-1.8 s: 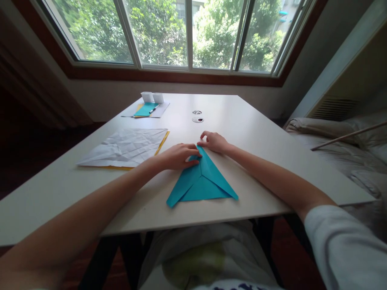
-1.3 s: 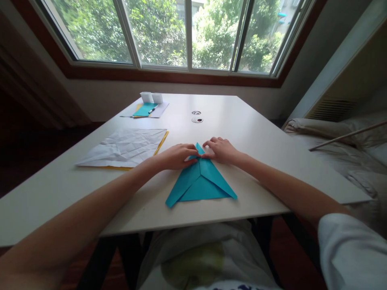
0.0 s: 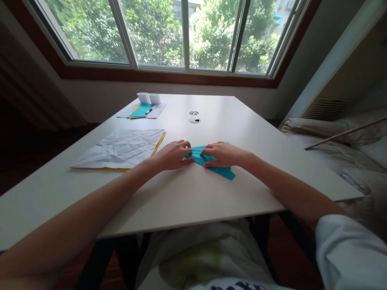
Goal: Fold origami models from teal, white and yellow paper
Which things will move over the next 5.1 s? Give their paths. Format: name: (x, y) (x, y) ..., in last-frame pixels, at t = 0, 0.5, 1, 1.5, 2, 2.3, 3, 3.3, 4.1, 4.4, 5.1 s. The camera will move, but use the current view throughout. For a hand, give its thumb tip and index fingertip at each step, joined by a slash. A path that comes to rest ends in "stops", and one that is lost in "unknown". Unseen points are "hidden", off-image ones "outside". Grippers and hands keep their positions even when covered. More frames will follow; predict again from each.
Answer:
teal folded paper airplane: (209, 160) (209, 159) (208, 159) (210, 157) (212, 160) (212, 160) (210, 155) (206, 152) (206, 156) (206, 158) (204, 159)
right hand: (204, 166)/(201, 157) (205, 165)/(203, 157) (204, 164)/(202, 157) (204, 160)/(202, 151) (204, 161)/(205, 149) (204, 161)/(204, 148) (204, 152)/(204, 145) (207, 148)/(206, 145) (205, 155)/(202, 154) (207, 159)/(203, 157) (204, 162)/(203, 161)

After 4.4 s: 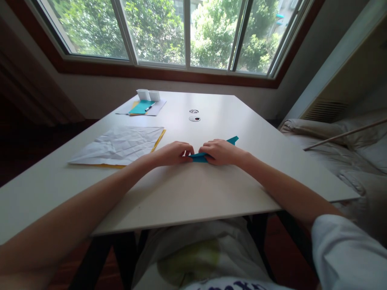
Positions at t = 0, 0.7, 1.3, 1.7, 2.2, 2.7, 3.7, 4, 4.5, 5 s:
teal folded paper airplane: (205, 156) (203, 158) (202, 155) (218, 151) (211, 153) (212, 153) (209, 156) (209, 155) (209, 156) (213, 159)
left hand: (192, 159)/(192, 158) (190, 161)/(191, 161) (190, 160)/(193, 162) (199, 179)/(195, 157) (195, 179)/(185, 161) (189, 162)/(180, 158) (190, 159)/(191, 163) (191, 159)/(193, 163) (191, 158)/(192, 162) (192, 154)/(195, 157)
right hand: (206, 157)/(202, 156) (204, 161)/(202, 160) (205, 158)/(203, 159) (192, 177)/(192, 153) (216, 159)/(218, 142) (217, 160)/(217, 143) (214, 162)/(209, 153) (215, 162)/(209, 153) (215, 160)/(211, 154) (217, 154)/(218, 157)

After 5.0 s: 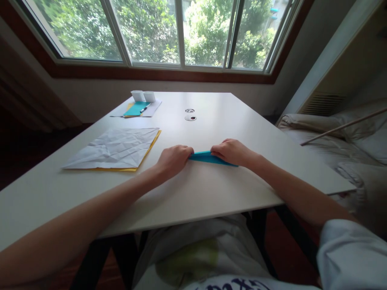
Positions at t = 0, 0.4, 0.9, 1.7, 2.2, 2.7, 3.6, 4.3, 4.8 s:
left hand: (188, 154)/(191, 156) (176, 155)/(179, 159) (172, 155)/(174, 158) (170, 157)/(170, 160) (172, 155)/(171, 158) (166, 156)/(167, 157) (188, 155)/(198, 153) (185, 155)/(196, 154) (185, 155)/(192, 158)
right hand: (213, 153)/(215, 156) (215, 153)/(214, 154) (216, 151)/(216, 154) (218, 148)/(218, 151) (219, 148)/(219, 150) (219, 147)/(219, 150) (218, 149)/(217, 150) stops

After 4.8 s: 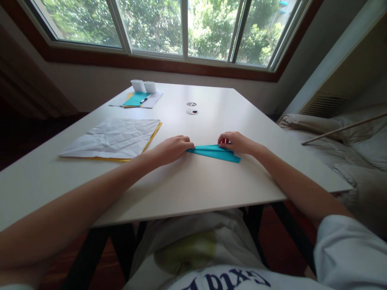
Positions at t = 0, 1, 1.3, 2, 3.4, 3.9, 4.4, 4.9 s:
teal folded paper airplane: (212, 151) (208, 150) (208, 150) (209, 150) (210, 139) (211, 136) (212, 141) (210, 143)
left hand: (186, 148)/(193, 151) (193, 159)/(190, 150) (186, 158)/(178, 162) (186, 152)/(179, 150) (183, 136)/(181, 139) (188, 142)/(178, 148) (188, 149)/(179, 154) (187, 149)/(182, 153)
right hand: (220, 146)/(220, 146) (204, 169)/(203, 145) (211, 171)/(211, 146) (213, 162)/(220, 143) (229, 141)/(225, 141) (227, 137)/(229, 133) (225, 140)/(226, 136) (222, 144)/(227, 140)

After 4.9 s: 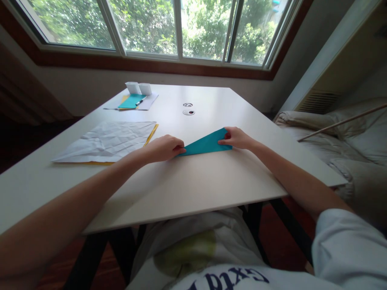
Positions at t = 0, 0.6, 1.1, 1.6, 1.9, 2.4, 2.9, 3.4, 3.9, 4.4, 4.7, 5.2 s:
teal folded paper airplane: (207, 143) (199, 142) (199, 142) (200, 143) (200, 143) (200, 143) (199, 144) (200, 145) (202, 143) (202, 146) stops
left hand: (184, 151)/(179, 155) (185, 152)/(181, 152) (187, 153)/(182, 155) (188, 155)/(183, 157) (190, 156)/(185, 158) (191, 155)/(186, 157) (192, 153)/(185, 157) (189, 156)/(189, 155) (190, 159)/(190, 160) (187, 162)/(194, 160) (183, 160)/(192, 163) (187, 161)/(193, 159)
right hand: (219, 144)/(224, 139) (205, 155)/(198, 146) (203, 157)/(197, 147) (208, 151)/(208, 137) (201, 164)/(197, 148) (203, 163)/(197, 148) (203, 164)/(197, 148) (205, 161)/(199, 148) (207, 150)/(203, 149) (208, 155)/(200, 148) stops

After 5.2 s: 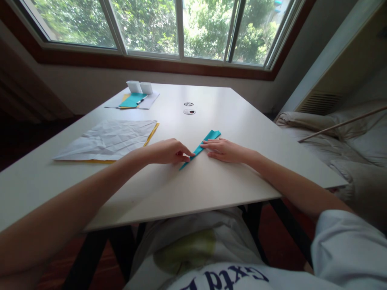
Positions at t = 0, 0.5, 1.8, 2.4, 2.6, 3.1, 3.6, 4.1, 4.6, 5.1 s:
teal folded paper airplane: (202, 146) (201, 146) (201, 149) (201, 152) (202, 153) (220, 145) (207, 149) stops
left hand: (187, 160)/(193, 158) (182, 170)/(193, 157) (189, 157)/(189, 160) (186, 155)/(190, 156) (189, 155)/(192, 157) (192, 153)/(193, 156) (191, 154)/(193, 158) (189, 153)/(190, 157) (187, 151)/(197, 150) (188, 150)/(190, 151)
right hand: (209, 155)/(199, 147) (208, 155)/(199, 147) (212, 151)/(207, 148) (210, 155)/(207, 154) (210, 156)/(207, 154) (200, 166)/(193, 150) unknown

